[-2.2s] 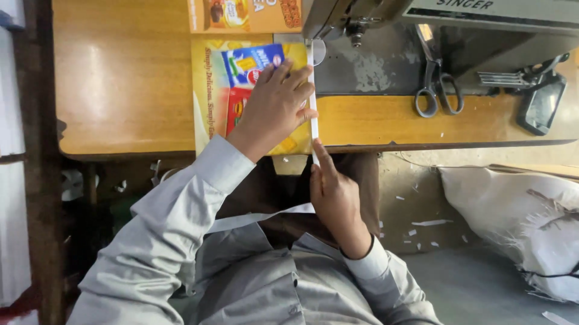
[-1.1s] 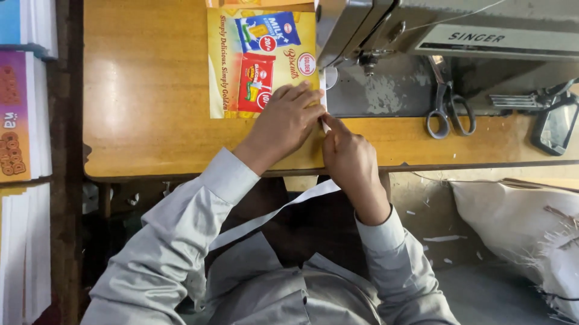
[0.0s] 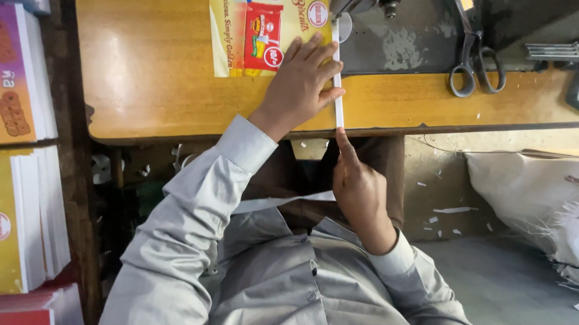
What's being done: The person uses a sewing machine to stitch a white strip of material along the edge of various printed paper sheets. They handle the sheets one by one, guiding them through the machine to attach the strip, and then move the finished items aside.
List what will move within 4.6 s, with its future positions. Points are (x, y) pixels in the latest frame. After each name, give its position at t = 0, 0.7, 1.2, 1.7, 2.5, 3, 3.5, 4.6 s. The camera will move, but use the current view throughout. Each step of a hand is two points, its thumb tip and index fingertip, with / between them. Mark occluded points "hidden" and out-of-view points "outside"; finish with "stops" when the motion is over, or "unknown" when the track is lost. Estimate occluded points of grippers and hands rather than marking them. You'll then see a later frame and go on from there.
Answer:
yellow biscuit advert sheet: (271, 20) (270, 12) (268, 4) outside stops
red soy sauce advert sheet: hidden hidden hidden hidden outside outside hidden (263, 115)
long white strip: (340, 119) (337, 115) (338, 114) (338, 116) (338, 149) (333, 151) (335, 136) (338, 129)
left hand: (342, 92)/(340, 68) (346, 123)/(336, 97) (340, 93)/(333, 75) (337, 87)/(334, 74) (70, 303)/outside outside (43, 249)/(46, 256) (313, 124)/(316, 94)
right hand: (343, 160)/(341, 131) (340, 159)/(338, 131) (344, 138)/(341, 115) (343, 146)/(342, 124) (339, 169)/(342, 141) (336, 175)/(338, 143) (336, 165)/(338, 131) (338, 160)/(345, 127)

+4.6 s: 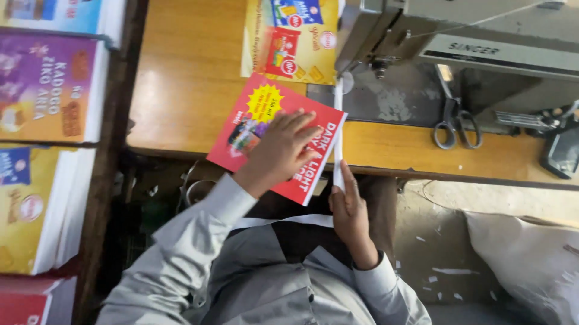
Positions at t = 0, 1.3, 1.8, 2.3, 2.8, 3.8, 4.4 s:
red soy sauce advert sheet: (277, 139) (281, 144) (284, 143) (287, 138) (287, 139) (286, 136) (286, 114)
long white strip: (338, 162) (339, 174) (341, 174) (342, 173) (340, 168) (337, 160) (336, 153)
left hand: (317, 155)/(322, 131) (323, 142)/(319, 125) (333, 138)/(324, 125) (336, 132)/(333, 118) (334, 135)/(331, 118) (341, 156)/(337, 129) (339, 134)/(333, 107)
right hand: (337, 189)/(345, 161) (336, 195)/(339, 171) (336, 193)/(334, 174) (354, 183)/(333, 169) (338, 188)/(347, 165) (332, 186)/(330, 163) (338, 173)/(337, 149)

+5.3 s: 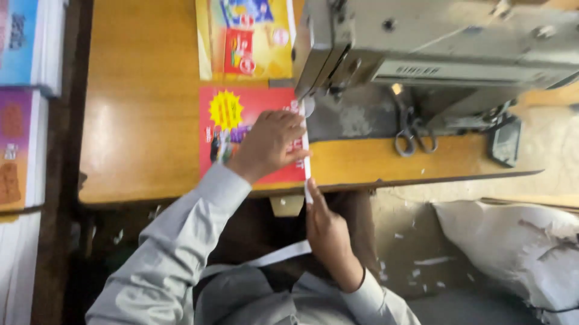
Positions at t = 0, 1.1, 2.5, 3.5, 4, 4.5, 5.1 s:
long white strip: (308, 176) (312, 188) (312, 182) (312, 180) stops
left hand: (309, 153)/(303, 135) (303, 173)/(312, 163) (302, 189)/(308, 184) (301, 186)/(311, 180) (303, 191)/(310, 184) (302, 192)/(311, 183) (303, 194)/(306, 184)

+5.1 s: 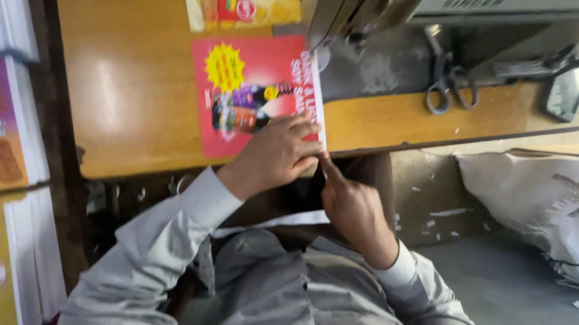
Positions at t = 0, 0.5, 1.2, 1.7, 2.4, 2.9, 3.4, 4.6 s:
red soy sauce advert sheet: (259, 96) (253, 82) (257, 45) (259, 45) (262, 56) (255, 94) stops
long white strip: (323, 146) (321, 139) (324, 122) (325, 101) (332, 158) (327, 153) (327, 155) (325, 158)
left hand: (318, 164)/(321, 151) (317, 151)/(314, 137) (320, 112)/(319, 100) (324, 112)/(321, 104) (339, 151)/(327, 130) (314, 130)/(324, 126) (319, 134)/(330, 125) (333, 154)/(321, 128)
right hand: (329, 187)/(323, 152) (329, 174)/(320, 141) (326, 133)/(318, 110) (327, 131)/(323, 110) (334, 189)/(334, 165) (333, 190)/(331, 166) (340, 194)/(330, 166) (332, 193)/(328, 169)

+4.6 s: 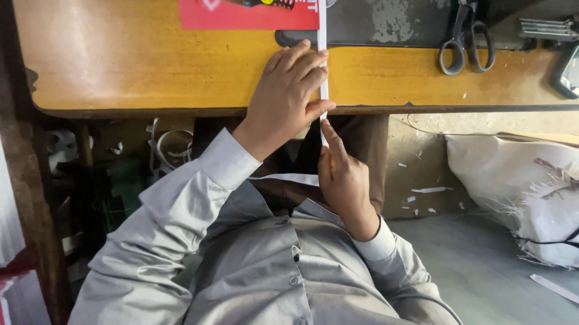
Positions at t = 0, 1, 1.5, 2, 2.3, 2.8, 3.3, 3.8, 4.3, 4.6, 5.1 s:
long white strip: (324, 110) (322, 96) (323, 107) (323, 101) (321, 88) (328, 96) (322, 95) (324, 99) (321, 97) (322, 96) (324, 67)
left hand: (334, 106)/(323, 73) (329, 67)/(318, 42) (332, 105)/(322, 81) (329, 80)/(321, 57) (328, 61)/(318, 44) (314, 37)/(327, 26) (328, 51)/(324, 33) (328, 92)/(321, 79) (329, 93)/(321, 77) (329, 72)/(321, 57) (323, 37)/(319, 30)
right hand: (327, 151)/(326, 124) (325, 120)/(326, 93) (326, 144)/(328, 117) (327, 122)/(325, 95) (325, 105)/(324, 78) (333, 109)/(331, 84) (324, 136)/(328, 104) (326, 135)/(326, 106) (324, 134)/(321, 104) (325, 116)/(320, 87) (328, 76)/(324, 53)

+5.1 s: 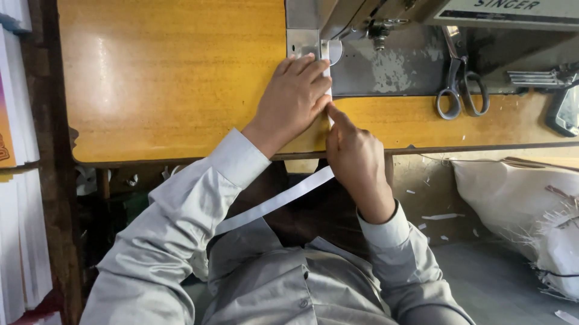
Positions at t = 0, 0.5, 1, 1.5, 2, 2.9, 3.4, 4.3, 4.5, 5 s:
long white strip: (330, 119) (328, 100) (329, 124) (330, 107) (328, 115) (338, 117) (331, 112) (318, 126) (313, 143) (328, 164)
black-handled scissors: (459, 77) (459, 77) (459, 77) (459, 78) (461, 88) (384, 70) (389, 62) (463, 90) stops
left hand: (328, 94)/(325, 88) (326, 87)/(324, 84) (306, 3)/outside outside outside outside outside (321, 47)/(303, 56) (324, 166)/(309, 150) (326, 225)/(321, 236)
right hand: (334, 128)/(330, 108) (331, 111)/(324, 93) (333, 108)/(330, 91) (449, 100)/(462, 83) (459, 105)/(460, 116) (370, 68)/(386, 50) (381, 66)/(399, 27) (433, 137)/(439, 117) (370, 176)/(374, 149) (331, 177)/(335, 148)

